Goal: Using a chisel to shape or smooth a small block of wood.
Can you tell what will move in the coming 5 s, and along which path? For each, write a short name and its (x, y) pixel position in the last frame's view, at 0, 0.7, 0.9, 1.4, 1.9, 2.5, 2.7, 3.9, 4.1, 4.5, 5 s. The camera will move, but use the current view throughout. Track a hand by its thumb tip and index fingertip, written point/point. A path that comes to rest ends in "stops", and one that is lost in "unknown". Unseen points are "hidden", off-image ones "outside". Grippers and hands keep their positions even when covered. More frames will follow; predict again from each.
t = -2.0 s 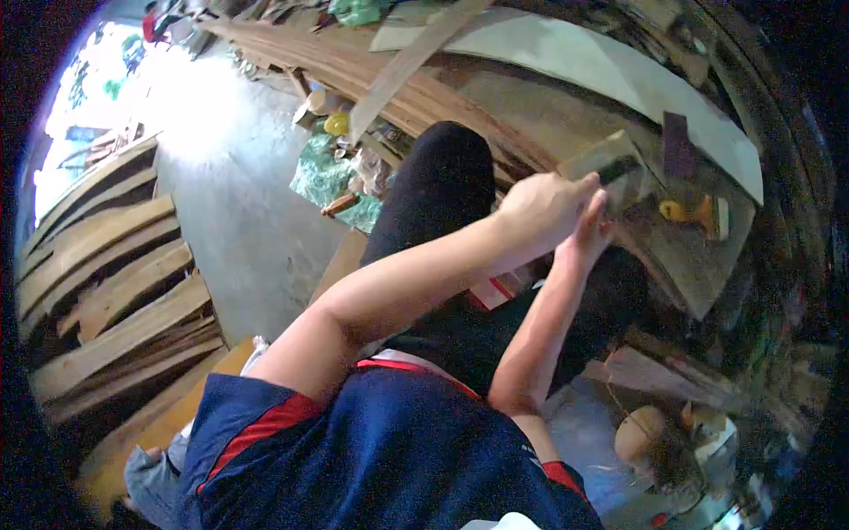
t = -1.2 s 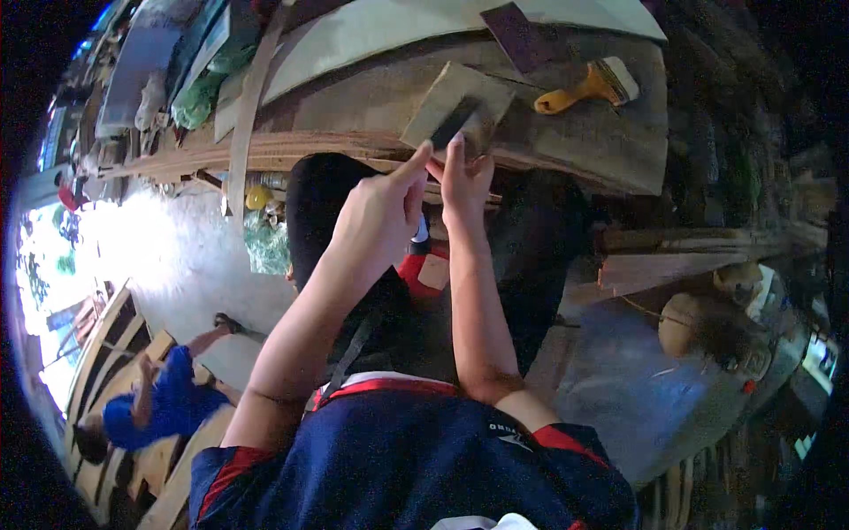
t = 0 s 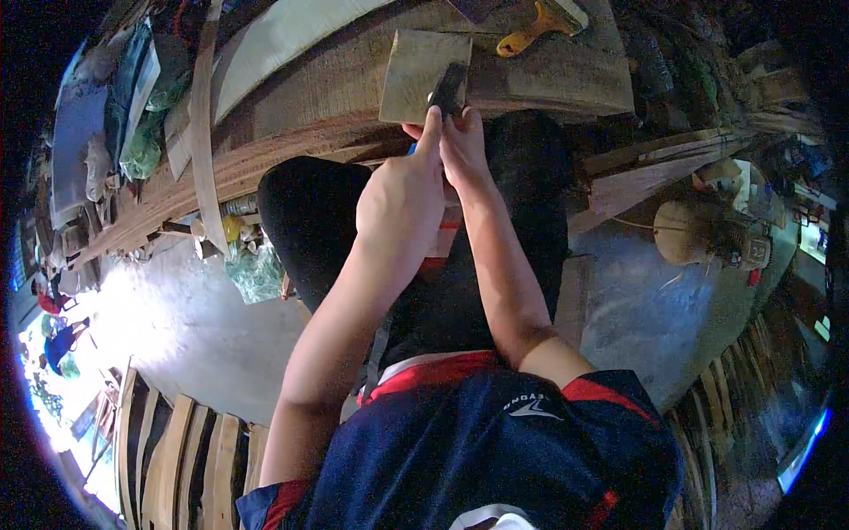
blue-handled chisel: (439, 101) (446, 81) (443, 88) (427, 90) (430, 62) (418, 75) (415, 101) (325, 170) (315, 192) (335, 202) (331, 216)
small wooden block: (424, 78) (425, 76) (422, 77) (428, 75) (425, 68) (423, 73) (425, 75) (431, 74) (476, 42) (487, 37) (475, 75)
left hand: (431, 165)/(425, 121) (433, 141)/(440, 92) (432, 148)/(434, 103) (417, 146)/(416, 103) (414, 115)/(421, 74) (409, 135)/(410, 89) (409, 156)/(408, 109) (331, 204)/(320, 173) (321, 224)/(309, 197) (338, 240)/(329, 212) (335, 251)/(325, 218)
right hand: (425, 106)/(422, 98) (428, 105)/(429, 101) (428, 101)/(432, 104) (435, 93)/(437, 90) (428, 95)/(434, 96) (430, 90)/(434, 85) (432, 91)/(434, 86) (439, 89)/(442, 87) (464, 87)/(489, 84) (489, 77)/(511, 78) (485, 94)/(510, 81)

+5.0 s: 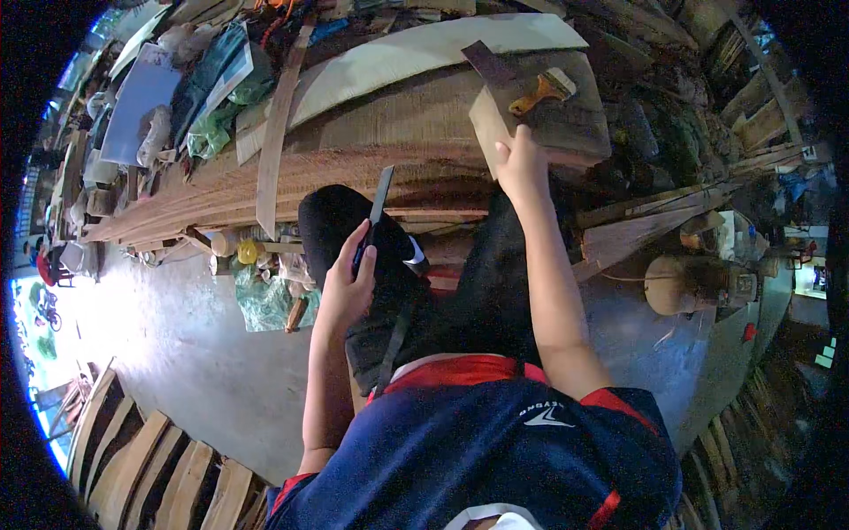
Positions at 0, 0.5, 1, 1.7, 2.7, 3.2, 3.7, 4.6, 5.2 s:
blue-handled chisel: (373, 220) (379, 223) (384, 232) (354, 245) (399, 203) (428, 186) (436, 202) (441, 195) (434, 195)
small wooden block: (492, 129) (493, 139) (566, 160) (558, 162) (480, 151) (480, 156) (487, 152) (487, 149) (481, 160)
left hand: (372, 248)/(366, 223) (381, 256)/(374, 229) (385, 270)/(379, 245) (360, 276)/(357, 274) (396, 245)/(381, 228) (421, 220)/(418, 191) (424, 236)/(426, 209) (437, 225)/(437, 199) (431, 223)/(430, 198)
right hand: (498, 143)/(517, 134) (500, 159)/(514, 157) (584, 203)/(560, 180) (566, 185)/(547, 198) (494, 154)/(474, 165) (488, 167)/(473, 170) (497, 156)/(488, 164) (493, 148)/(503, 159) (485, 161)/(492, 168)

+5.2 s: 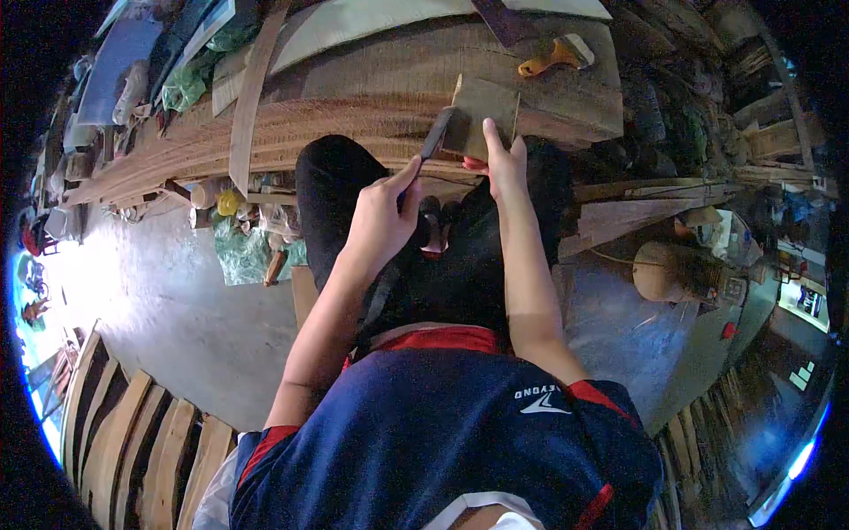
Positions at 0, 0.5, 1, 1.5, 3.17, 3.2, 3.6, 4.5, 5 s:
blue-handled chisel: (424, 154) (439, 145) (436, 147) (388, 203) (371, 198) (372, 199) (369, 196) (381, 185) (379, 189)
small wooden block: (480, 119) (487, 116) (488, 114) (486, 114) (514, 96) (517, 95) (505, 93) (457, 232) (460, 242)
left hand: (419, 183)/(420, 156) (433, 177)/(434, 147) (430, 181)/(434, 151) (381, 229)/(381, 201) (372, 226)/(366, 203) (372, 226)/(366, 203) (371, 225)/(366, 202) (399, 221)/(397, 211) (415, 235)/(407, 219)
right hand: (485, 120)/(492, 129) (491, 117)/(501, 123) (494, 112)/(510, 129) (492, 115)/(499, 126) (515, 102)/(538, 108) (518, 100)/(542, 107) (503, 113)/(524, 113) (476, 244)/(490, 219) (489, 261)/(475, 240)

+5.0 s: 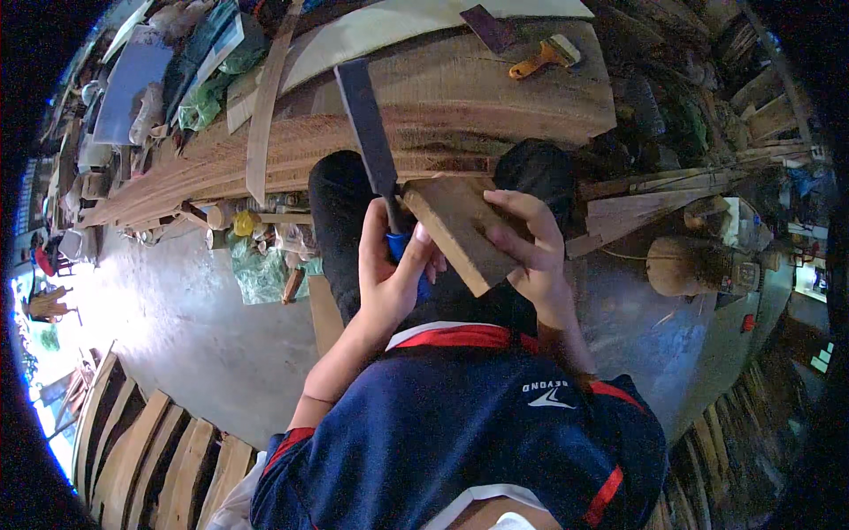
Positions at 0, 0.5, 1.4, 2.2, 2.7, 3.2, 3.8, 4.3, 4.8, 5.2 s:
blue-handled chisel: (385, 185) (371, 194) (368, 188) (400, 183) (393, 189) (451, 207) (460, 237) (471, 225) (471, 225) (466, 211)
small wooden block: (464, 231) (471, 219) (475, 223) (481, 262) (476, 265) (494, 236) (556, 182) (543, 198) (552, 183) (533, 191)
left hand: (421, 225)/(413, 212) (425, 226)/(396, 217) (435, 233)/(393, 212) (460, 246)/(424, 216) (456, 243)/(417, 219) (498, 286)/(464, 249) (435, 273)/(445, 216) (434, 271)/(459, 221) (427, 272)/(453, 221) (429, 264)/(452, 209)
right hand: (495, 251)/(478, 228) (491, 244)/(468, 234) (493, 232)/(510, 182) (493, 237)/(469, 220) (489, 233)/(461, 226) (511, 214)/(468, 218) (588, 183)/(574, 170) (578, 193)/(574, 184) (582, 181)/(573, 167) (567, 186)/(571, 182)

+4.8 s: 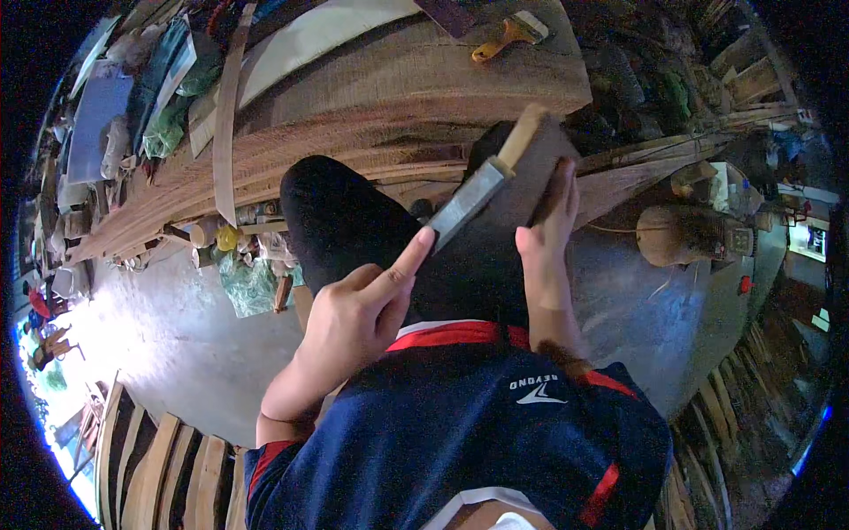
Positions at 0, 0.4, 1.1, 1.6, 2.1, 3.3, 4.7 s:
blue-handled chisel: (440, 228) (435, 213) (420, 199) (431, 205) (402, 163) (434, 243) (426, 216)
small wooden block: (528, 170) (509, 179) (496, 180) (521, 153) (491, 182) (566, 142) (536, 134)
left hand: (401, 280)/(420, 226) (402, 272)/(417, 215) (393, 267)/(406, 207) (395, 266)/(409, 208) (379, 226)/(384, 165) (389, 289)/(414, 244) (383, 277)/(405, 217)
right hand: (560, 165)/(550, 150) (544, 172)/(549, 165) (543, 163)/(543, 151) (557, 153)/(561, 156) (534, 166)/(524, 150) (618, 152)/(594, 128) (585, 137)/(564, 121)

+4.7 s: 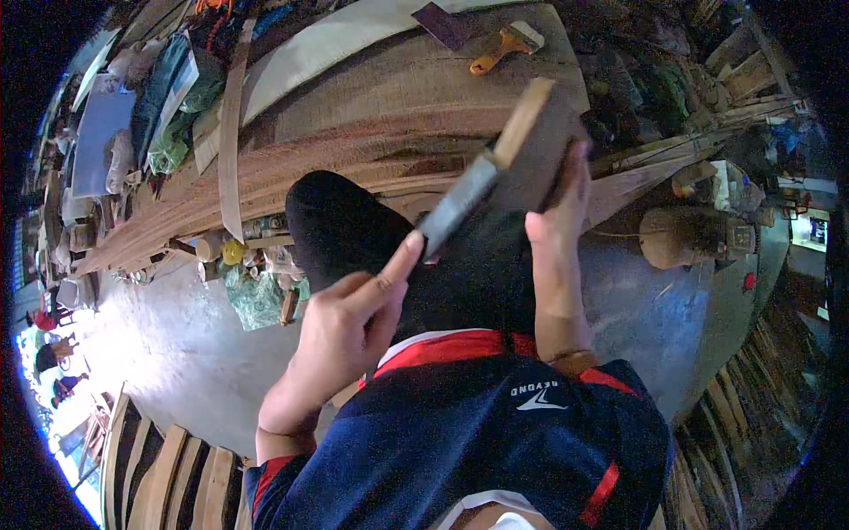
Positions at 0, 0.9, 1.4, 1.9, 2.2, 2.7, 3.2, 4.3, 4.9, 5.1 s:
blue-handled chisel: (431, 232) (439, 228) (398, 184) (338, 205) (333, 109) (309, 95) stops
small wooden block: (536, 146) (543, 151) (537, 172) (515, 173) (495, 169) (514, 193) (500, 207) (420, 56) (422, 71) (423, 62)
dark purple sandpaper: (442, 26) (442, 26) (442, 26) (442, 26) (442, 26) (442, 26) (440, 47) (446, 88) stops
left hand: (390, 291)/(411, 233) (404, 291)/(421, 234) (376, 239)/(380, 192) (350, 232)/(339, 212) (331, 147)/(324, 118) (397, 64)/(390, 59) (430, 48)/(420, 52) (437, 74)/(421, 56) (432, 91)/(418, 72) (437, 80)/(424, 66)
right hand: (583, 147)/(563, 132) (587, 152)/(565, 138) (567, 164)/(526, 156) (538, 156)/(503, 170) (537, 169)/(506, 155) (559, 203)/(535, 183) (550, 210)/(547, 193) (458, 96)/(459, 85) (434, 113)/(454, 79) (438, 110)/(451, 83)

